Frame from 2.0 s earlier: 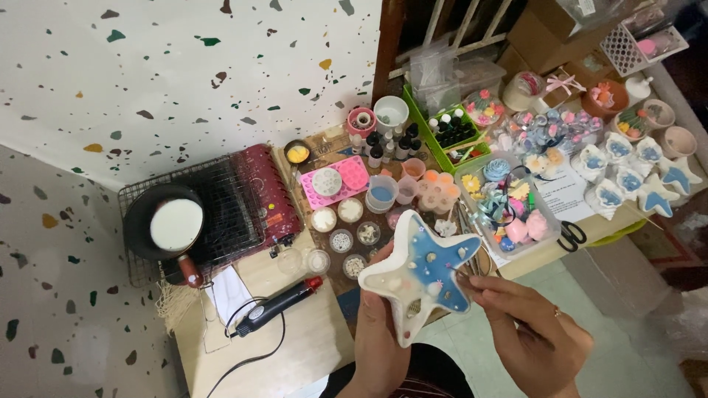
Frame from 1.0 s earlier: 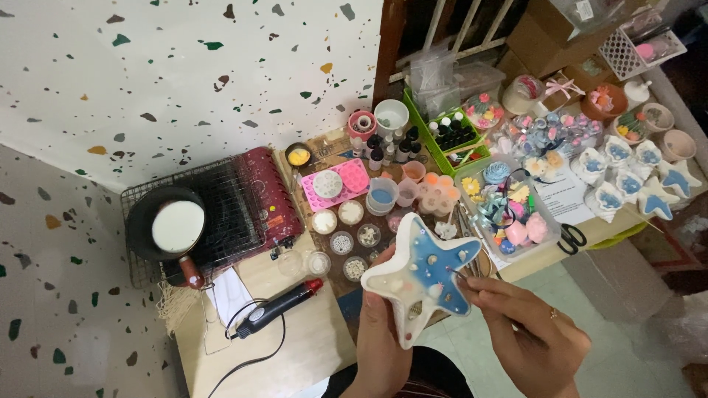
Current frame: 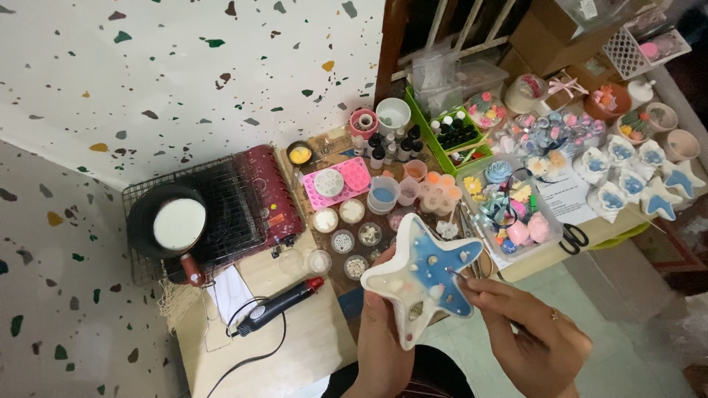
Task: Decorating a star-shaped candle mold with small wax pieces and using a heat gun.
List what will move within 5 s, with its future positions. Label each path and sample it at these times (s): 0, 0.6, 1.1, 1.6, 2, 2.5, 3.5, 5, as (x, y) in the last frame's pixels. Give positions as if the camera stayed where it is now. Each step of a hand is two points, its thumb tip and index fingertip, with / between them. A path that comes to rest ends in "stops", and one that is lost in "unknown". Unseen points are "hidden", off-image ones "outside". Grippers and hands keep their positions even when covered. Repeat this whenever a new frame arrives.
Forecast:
white star-shaped candle mold with blue and white wax: (421, 280) (426, 278) (429, 276) (430, 276) (429, 277) (427, 277) (396, 267) (358, 263)
metal tweezers: (490, 303) (524, 301) (513, 316) (510, 323) (511, 311) (515, 304) (531, 252) hidden
left hand: (362, 285)/(398, 249) (364, 278)/(401, 248) (363, 276)/(403, 246) (364, 278)/(404, 248) (366, 278)/(403, 250) (364, 279)/(400, 250) (342, 274)/(378, 250) (307, 280)/(342, 254)
right hand: (480, 292)/(483, 289) (497, 277)/(508, 277) (484, 312)/(494, 309) (480, 314)/(489, 309) (482, 300)/(491, 295) (477, 293)/(484, 284) (527, 247)/(530, 238) (394, 224)/(396, 214)

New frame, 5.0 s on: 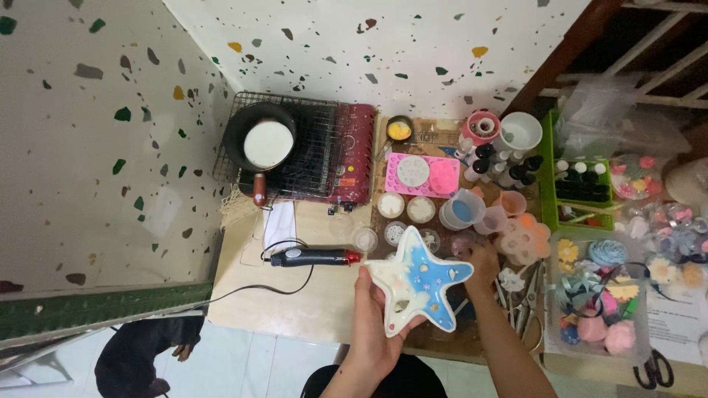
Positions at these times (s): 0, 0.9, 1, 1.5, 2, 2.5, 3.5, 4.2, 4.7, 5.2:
white star-shaped candle mold with blue and white wax: (416, 281) (449, 289) (446, 291) (442, 291) (440, 291) (442, 294) (444, 296) (448, 295) (448, 294) (442, 286)
left hand: (360, 269)/(404, 262) (404, 270)/(447, 267) (402, 270)/(447, 267) (400, 271)/(445, 267) (396, 272)/(442, 270) (396, 274)/(445, 271) (396, 274)/(443, 271) (401, 273)/(446, 271) (400, 271)/(445, 267) (391, 265)/(437, 261)
right hand: (461, 249)/(468, 241) (462, 290)/(460, 284) (460, 292)/(459, 284) (450, 293)/(451, 288) (474, 283)/(476, 277) (474, 291)/(475, 282) (466, 277)/(460, 261) (458, 261)/(459, 250) (462, 264)/(461, 253) (474, 331)/(479, 317)

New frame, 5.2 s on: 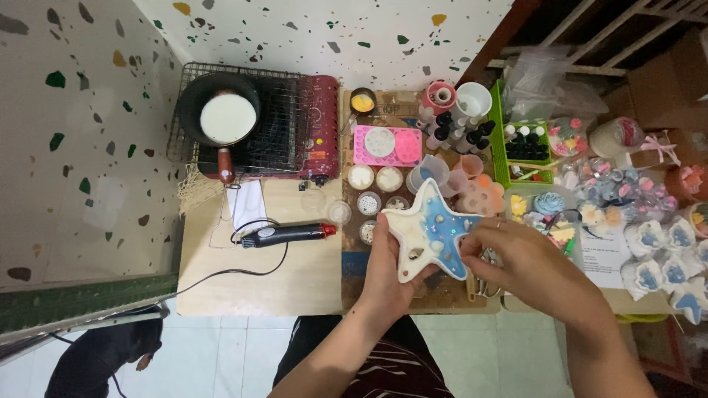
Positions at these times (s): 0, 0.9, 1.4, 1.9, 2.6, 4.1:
white star-shaped candle mold with blue and white wax: (430, 232) (435, 227) (367, 211) (383, 226) (402, 221) (414, 217)
left hand: (380, 218)/(423, 211) (386, 219)/(427, 210) (323, 209)/(358, 200) (334, 218)/(368, 210) (347, 216)/(382, 206) (366, 210)/(408, 201)
right hand: (466, 265)/(469, 252) (431, 271)/(436, 256) (502, 223)/(506, 219) (438, 214)/(443, 210) (435, 209)/(440, 210) (404, 260)/(401, 248)

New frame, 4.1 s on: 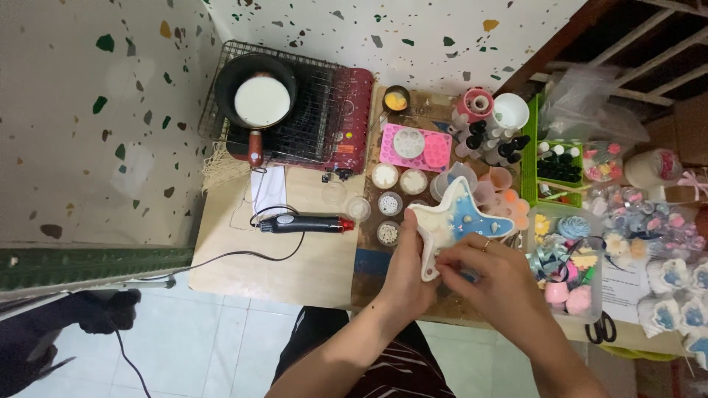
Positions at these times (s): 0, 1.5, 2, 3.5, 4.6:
white star-shaped candle mold with blue and white wax: (455, 227) (458, 235) (459, 235) (462, 246) (420, 230)
left hand: (406, 213)/(449, 210) (406, 216)/(452, 214) (408, 220)/(453, 216) (413, 224)/(456, 221) (361, 220)/(399, 210)
right hand: (442, 270)/(441, 257) (488, 258)/(482, 249) (462, 262)/(464, 252) (455, 228)/(453, 221) (465, 218)/(472, 220)

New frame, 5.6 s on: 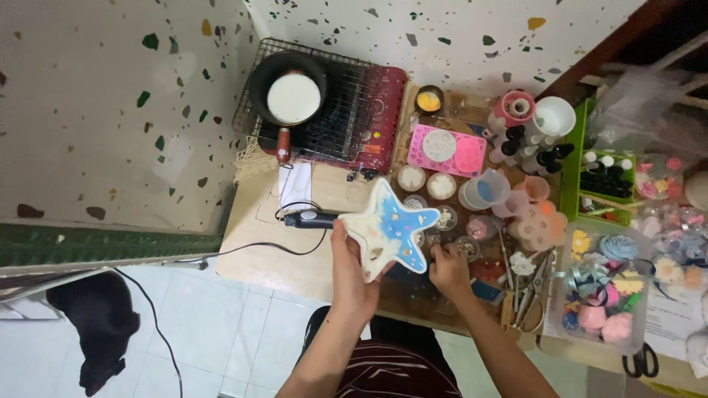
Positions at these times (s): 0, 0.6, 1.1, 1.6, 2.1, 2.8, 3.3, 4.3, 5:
white star-shaped candle mold with blue and white wax: (386, 230) (405, 235) (437, 237) (440, 242) (439, 247) (438, 247) (441, 248) (440, 253) (441, 257)
left hand: (336, 224)/(371, 214) (351, 223)/(390, 214) (386, 223)/(425, 219) (388, 226)/(430, 224) (385, 228)/(428, 225) (382, 229)/(425, 225) (379, 228)/(424, 224) (377, 231)/(420, 228) (378, 229)/(432, 230)
right hand: (434, 263)/(433, 253) (449, 249)/(452, 249) (492, 274)/(515, 271) (448, 272)/(471, 279) (472, 259)/(499, 266) (489, 261)/(509, 261) (516, 270)/(520, 261) (508, 257)/(500, 243) (506, 282)/(511, 249)

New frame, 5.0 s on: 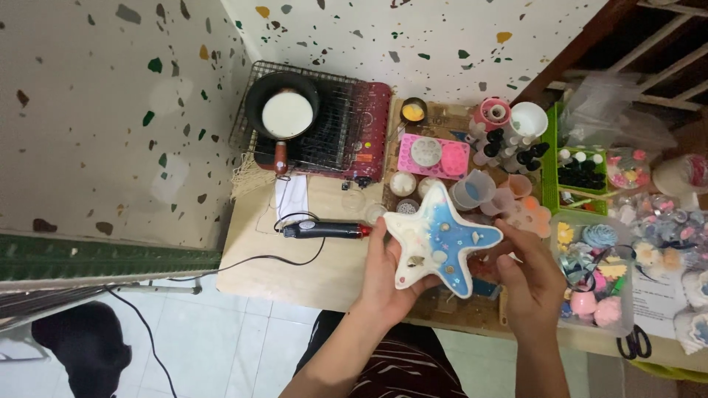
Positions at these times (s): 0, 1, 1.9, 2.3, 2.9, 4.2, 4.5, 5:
white star-shaped candle mold with blue and white wax: (439, 241) (447, 243) (459, 246) (459, 247) (459, 247) (460, 252) stops
left hand: (378, 221)/(428, 218) (382, 228)/(422, 222) (405, 220)/(441, 221) (407, 219)/(445, 221) (404, 219)/(443, 218) (409, 226)/(446, 225) stops
right hand: (501, 257)/(503, 226) (439, 299)/(508, 221) (473, 269)/(476, 234) (473, 275)/(471, 241) (476, 286)/(467, 259) (485, 263)/(489, 224) (478, 264)/(489, 223) (487, 265)/(498, 220)

